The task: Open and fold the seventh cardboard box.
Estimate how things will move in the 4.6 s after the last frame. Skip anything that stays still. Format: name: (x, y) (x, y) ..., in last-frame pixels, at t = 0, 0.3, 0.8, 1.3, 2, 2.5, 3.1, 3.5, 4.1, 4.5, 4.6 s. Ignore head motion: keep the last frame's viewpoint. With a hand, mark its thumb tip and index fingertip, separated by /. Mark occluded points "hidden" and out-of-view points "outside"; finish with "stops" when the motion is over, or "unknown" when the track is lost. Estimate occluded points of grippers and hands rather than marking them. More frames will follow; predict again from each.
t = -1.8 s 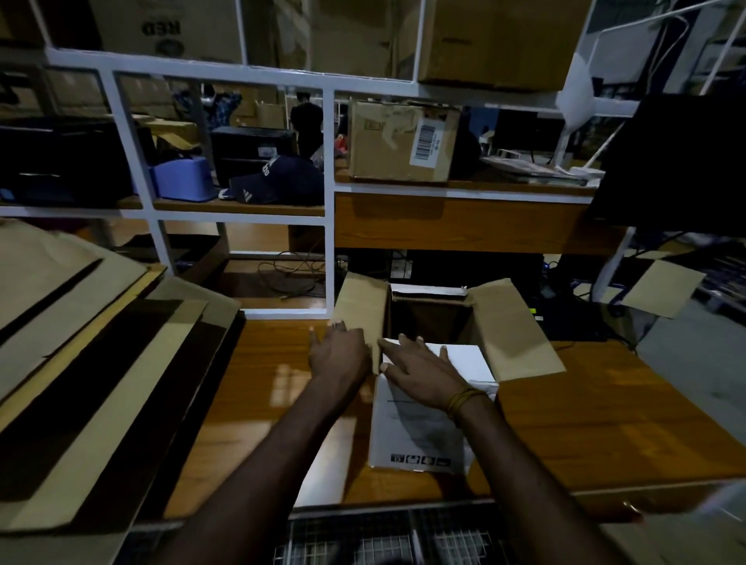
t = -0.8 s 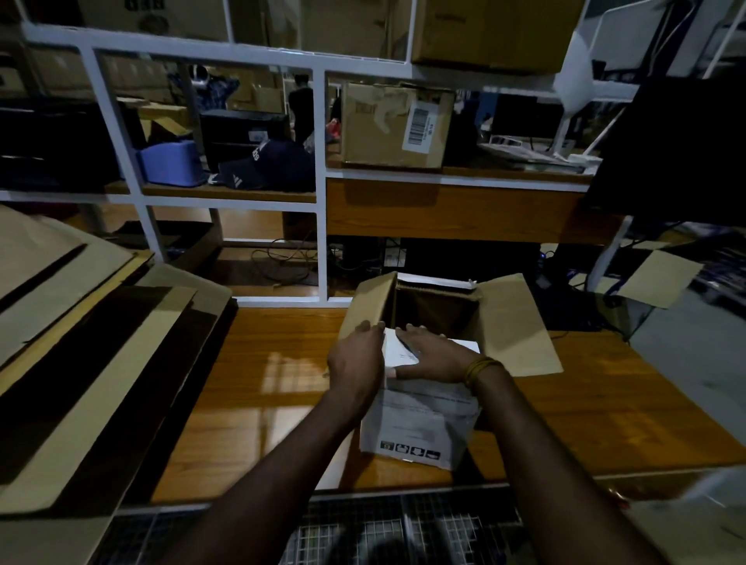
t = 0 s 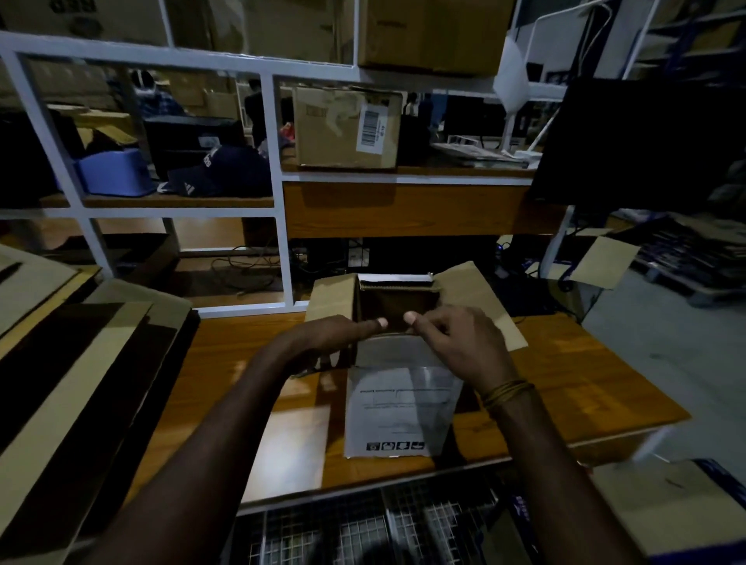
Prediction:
small white cardboard box with brown interior: (400, 355) (400, 358) (393, 360) (398, 357) (403, 353) (406, 338) (395, 351) (396, 351) (404, 352) (408, 347) (409, 348)
left hand: (384, 319)/(375, 341) (386, 382)/(390, 362) (384, 385)/(390, 360) (395, 374)/(385, 350) (377, 328)/(381, 282) (367, 291)/(376, 253) (366, 277)/(367, 269) (370, 277)/(370, 266) (378, 299)/(371, 279) (396, 323)/(386, 308) (409, 345)/(394, 324)
right hand: (408, 315)/(415, 335) (411, 387)/(408, 360) (418, 379)/(410, 365) (420, 359)/(420, 353) (423, 319)/(419, 284) (423, 292)/(419, 263) (419, 278)/(414, 278) (418, 276)/(412, 273) (420, 305)/(424, 287) (430, 339)/(436, 313) (430, 355)/(437, 324)

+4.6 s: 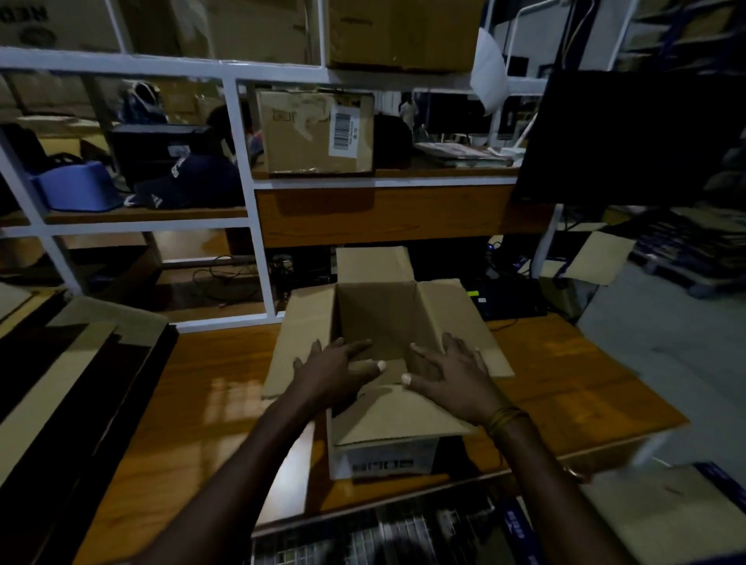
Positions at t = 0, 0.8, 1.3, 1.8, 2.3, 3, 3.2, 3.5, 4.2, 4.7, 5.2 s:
small white cardboard box with brown interior: (382, 367) (393, 368) (395, 380) (384, 405) (284, 483) outside outside outside hidden hidden hidden
left hand: (380, 365)/(368, 340) (368, 439)/(360, 392) (374, 493)/(362, 439) (364, 543)/(358, 484) outside/(246, 563) outside outside unknown
right hand: (403, 374)/(413, 339) (408, 435)/(429, 390) (412, 493)/(432, 436) (403, 537)/(416, 479) outside outside outside unknown

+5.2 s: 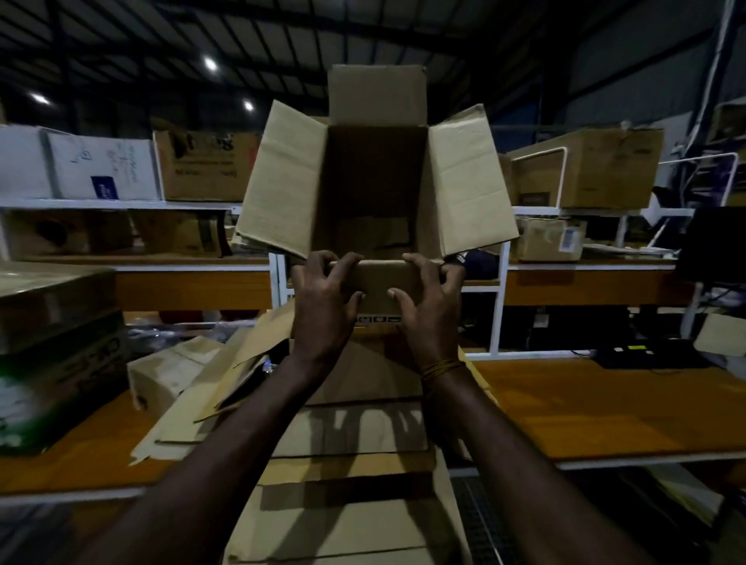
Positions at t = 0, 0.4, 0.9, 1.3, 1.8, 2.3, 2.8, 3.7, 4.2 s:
small white cardboard box with brown interior: (377, 207) (368, 209) (365, 233) (362, 240) (365, 257) (372, 285) (363, 294) (342, 303) (341, 315)
left hand: (354, 298)/(351, 257) (348, 294)/(346, 255) (349, 298)/(350, 261) (354, 281)/(349, 247) (361, 261)/(347, 249) (359, 295)/(346, 291) (335, 297)/(330, 308) (320, 303)/(309, 301) (309, 319)/(305, 305)
right hand: (396, 292)/(409, 256) (385, 287)/(399, 256) (383, 294)/(396, 263) (383, 281)/(393, 250) (378, 275)/(389, 246) (378, 311)/(387, 289) (365, 316)/(370, 297) (372, 303)/(376, 292) (378, 313)/(385, 304)

